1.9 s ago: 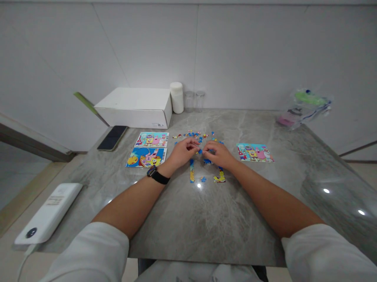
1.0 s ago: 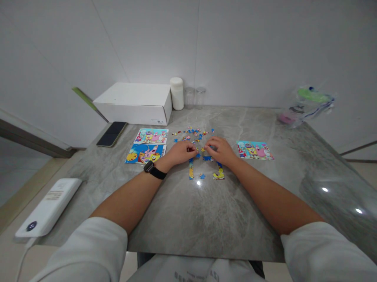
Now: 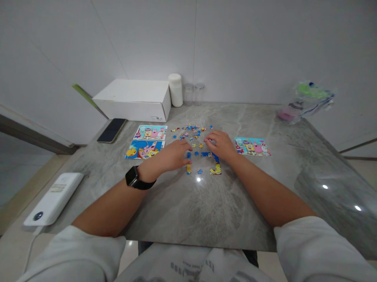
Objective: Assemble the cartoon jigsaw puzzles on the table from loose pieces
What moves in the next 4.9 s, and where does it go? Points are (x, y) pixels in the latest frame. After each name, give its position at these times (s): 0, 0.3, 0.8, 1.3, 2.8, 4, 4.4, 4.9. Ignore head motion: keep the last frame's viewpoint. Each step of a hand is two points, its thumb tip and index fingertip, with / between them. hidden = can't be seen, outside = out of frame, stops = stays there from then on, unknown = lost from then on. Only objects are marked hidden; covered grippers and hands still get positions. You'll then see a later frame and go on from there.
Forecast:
blue puzzle piece: (174, 136) (174, 136) (174, 136) (174, 136) (174, 136) (176, 137) (181, 133) (202, 136)
left hand: (190, 163)/(192, 154) (191, 173)/(192, 163) (185, 172)/(188, 160) (180, 155)/(181, 148) (184, 154)/(186, 154) (179, 138)/(181, 138) (183, 134)/(182, 135) (202, 138)/(199, 141)

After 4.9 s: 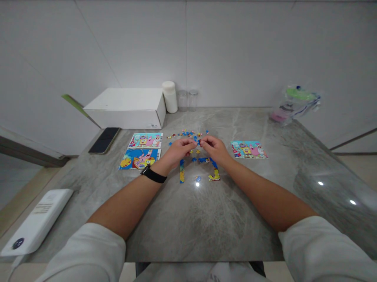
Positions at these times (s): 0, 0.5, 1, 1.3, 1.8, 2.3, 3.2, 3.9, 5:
blue puzzle piece: (199, 143) (197, 146) (196, 145) (197, 146) (207, 145) (201, 176) (198, 179) stops
left hand: (198, 144)/(195, 148) (197, 145)/(194, 148) (195, 144)/(191, 149) (196, 144)/(193, 149) (196, 165)/(199, 165) (195, 192)/(199, 182) (193, 193)/(198, 184) (195, 192)/(197, 183) (167, 136)/(169, 128)
right hand: (199, 143)/(200, 146) (197, 146)/(199, 150) (199, 150)/(196, 144) (198, 150)/(196, 146) (210, 149)/(208, 144) (205, 177)/(203, 174) (202, 182)/(200, 182) (202, 179)/(199, 181) (214, 158)/(213, 159)

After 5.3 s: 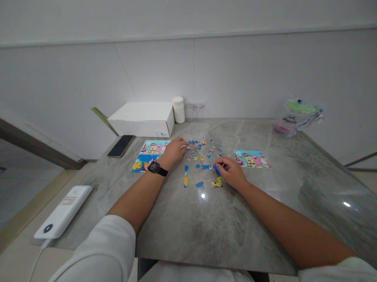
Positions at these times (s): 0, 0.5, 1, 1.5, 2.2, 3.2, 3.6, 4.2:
multicolored puzzle piece: hidden hidden hidden (188, 148) (188, 147) (197, 168) (199, 165) (194, 169)
left hand: (186, 147)/(188, 146) (184, 149)/(187, 148) (188, 149)/(190, 148) (188, 150)/(189, 149) (188, 149)/(190, 149) (196, 172)/(196, 170) stops
right hand: (217, 165)/(215, 166) (217, 165)/(215, 166) (217, 165)/(214, 167) (217, 165)/(214, 167) (215, 165)/(213, 166) (199, 171)/(196, 165) (199, 167)/(200, 162) (198, 173)/(196, 168)

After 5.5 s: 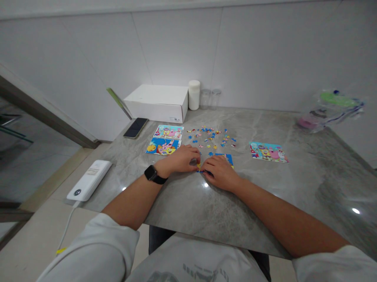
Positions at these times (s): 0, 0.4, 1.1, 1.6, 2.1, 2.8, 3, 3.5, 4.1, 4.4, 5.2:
left hand: (198, 168)/(199, 165) (198, 168)/(199, 164) (199, 170)/(200, 164) (198, 170)/(199, 164) (199, 170)/(200, 164) (199, 167)/(202, 159) (198, 163)/(203, 154) (196, 149)/(199, 145) (197, 148)/(198, 147) (196, 145)/(197, 147) (175, 128)/(174, 125)
right hand: (203, 173)/(201, 171) (211, 168)/(208, 165) (209, 173)/(208, 171) (207, 173)/(205, 171) (207, 173)/(205, 173) (209, 172)/(207, 171) (209, 171)/(207, 170) (238, 136)/(233, 141) (239, 136)/(232, 140) (239, 137)/(233, 139) (241, 138)/(236, 140)

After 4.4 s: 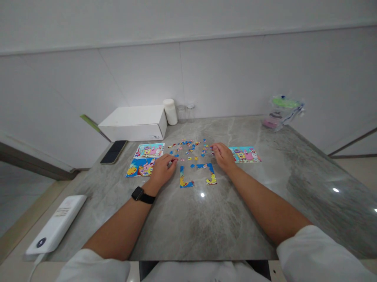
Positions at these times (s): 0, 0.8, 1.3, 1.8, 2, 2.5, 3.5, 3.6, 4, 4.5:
red and blue puzzle piece: hidden hidden hidden hidden hidden hidden hidden hidden (175, 143) (193, 157)
left hand: (176, 161)/(178, 162) (152, 147)/(151, 145) (165, 144)/(168, 140) (168, 148)/(171, 142) (167, 146)/(170, 140) (173, 146)/(173, 146) (174, 148)/(173, 146) (174, 147)/(174, 145) (176, 147)/(174, 146) (195, 160)/(190, 157)
right hand: (214, 146)/(210, 148) (216, 147)/(212, 150) (212, 151)/(210, 155) (213, 150)/(211, 154) (212, 150)/(210, 154) (212, 149)/(209, 152) (211, 150)/(208, 153) (210, 151)/(207, 154) (210, 152)/(207, 155) (205, 157)/(201, 153)

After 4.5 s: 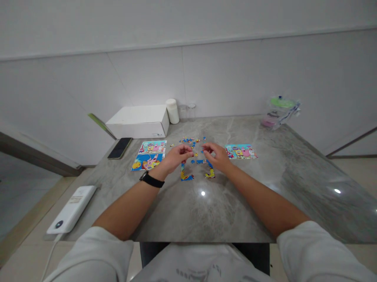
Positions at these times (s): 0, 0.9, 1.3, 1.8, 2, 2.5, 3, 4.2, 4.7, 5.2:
red and blue puzzle piece: (193, 152) (193, 166) (193, 167) (193, 169) (193, 170) (192, 178) stops
small colorful puzzle piece: hidden hidden hidden hidden hidden hidden hidden (171, 144) (179, 139) (185, 140)
left hand: (194, 154)/(190, 153) (195, 168)/(193, 172) (192, 168)/(191, 171) (193, 169)/(192, 173) (189, 168)/(190, 171) (188, 177)/(190, 177) (189, 178)/(192, 179) unknown
right hand: (204, 153)/(200, 149) (197, 166)/(196, 164) (197, 169)/(195, 164) (195, 172)/(193, 171) (196, 172)/(193, 171) (196, 180)/(195, 179) (196, 180)/(194, 180) (212, 154)/(208, 148) stops

